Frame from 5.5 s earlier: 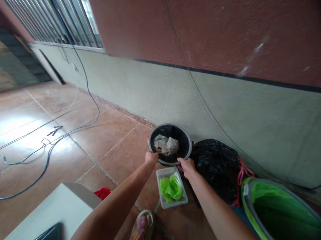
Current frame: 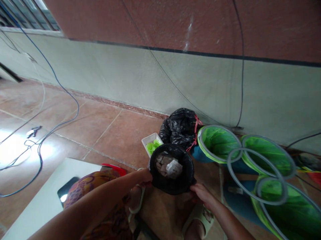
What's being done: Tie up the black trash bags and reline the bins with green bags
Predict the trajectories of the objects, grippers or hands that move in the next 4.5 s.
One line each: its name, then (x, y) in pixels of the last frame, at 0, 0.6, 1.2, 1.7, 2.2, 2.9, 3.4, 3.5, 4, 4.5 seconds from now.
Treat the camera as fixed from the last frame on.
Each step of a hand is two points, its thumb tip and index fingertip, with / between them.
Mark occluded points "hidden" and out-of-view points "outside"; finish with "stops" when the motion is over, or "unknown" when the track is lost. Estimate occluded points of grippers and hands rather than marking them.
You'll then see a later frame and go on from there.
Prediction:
black drawstring trash bag: (172, 169) (173, 169) (173, 165) (172, 166) (173, 166) (173, 164) stops
right hand: (190, 189)/(190, 190) (190, 182)/(190, 184) (201, 171)/(199, 173) (195, 170)/(194, 174) (198, 166)/(199, 165) (193, 163)/(196, 167) (195, 161)/(196, 160) (195, 161)/(196, 160) (193, 159)/(194, 158) unknown

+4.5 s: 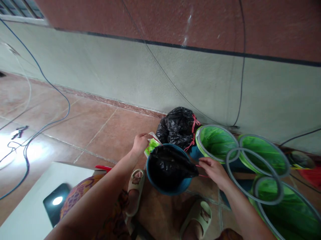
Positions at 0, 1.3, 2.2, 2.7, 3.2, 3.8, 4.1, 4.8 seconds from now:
black drawstring trash bag: (171, 165) (170, 177) (170, 172) (171, 171) (170, 175) (170, 175) (170, 174) (170, 178)
left hand: (151, 137)/(153, 139) (194, 155)/(196, 155) (174, 148)/(177, 156) (176, 148)/(179, 155) (180, 159)/(182, 164) (180, 156)/(182, 163) (179, 157)/(181, 160) (182, 162)/(183, 161)

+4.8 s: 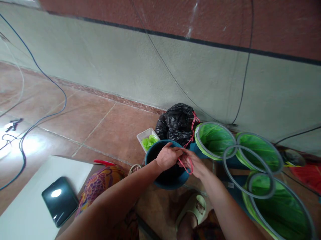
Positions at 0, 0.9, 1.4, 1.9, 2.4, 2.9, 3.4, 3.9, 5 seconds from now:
black drawstring trash bag: (169, 173) (170, 167) (169, 163) (168, 163) (169, 166) (170, 170) stops
left hand: (181, 158)/(182, 157) (168, 154)/(169, 157) (167, 130)/(172, 136) (166, 132)/(168, 132) (172, 146)/(181, 142) (179, 152)/(181, 156) (178, 154)/(179, 160) (179, 155)/(179, 161) (176, 152)/(180, 154)
right hand: (179, 157)/(176, 152) (187, 156)/(187, 159) (187, 158)/(185, 162) (186, 157)/(183, 155) (179, 149)/(175, 153) (185, 148)/(183, 146) (183, 155)/(180, 154) (179, 155)/(182, 147) (181, 153)/(174, 150)

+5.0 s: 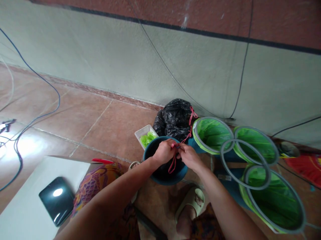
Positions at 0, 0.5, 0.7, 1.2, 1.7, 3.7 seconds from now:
loose green bags: (148, 139) (148, 139) (148, 139) (148, 139) (148, 139) (133, 147)
left hand: (173, 148)/(178, 150) (174, 147)/(178, 150) (172, 147)/(173, 151) (163, 155)/(163, 141) (173, 151)/(175, 153) (126, 151)/(127, 153)
right hand: (178, 149)/(172, 146) (178, 149)/(175, 150) (182, 149)/(180, 151) (179, 156)/(180, 145) (169, 159)/(169, 152) unknown

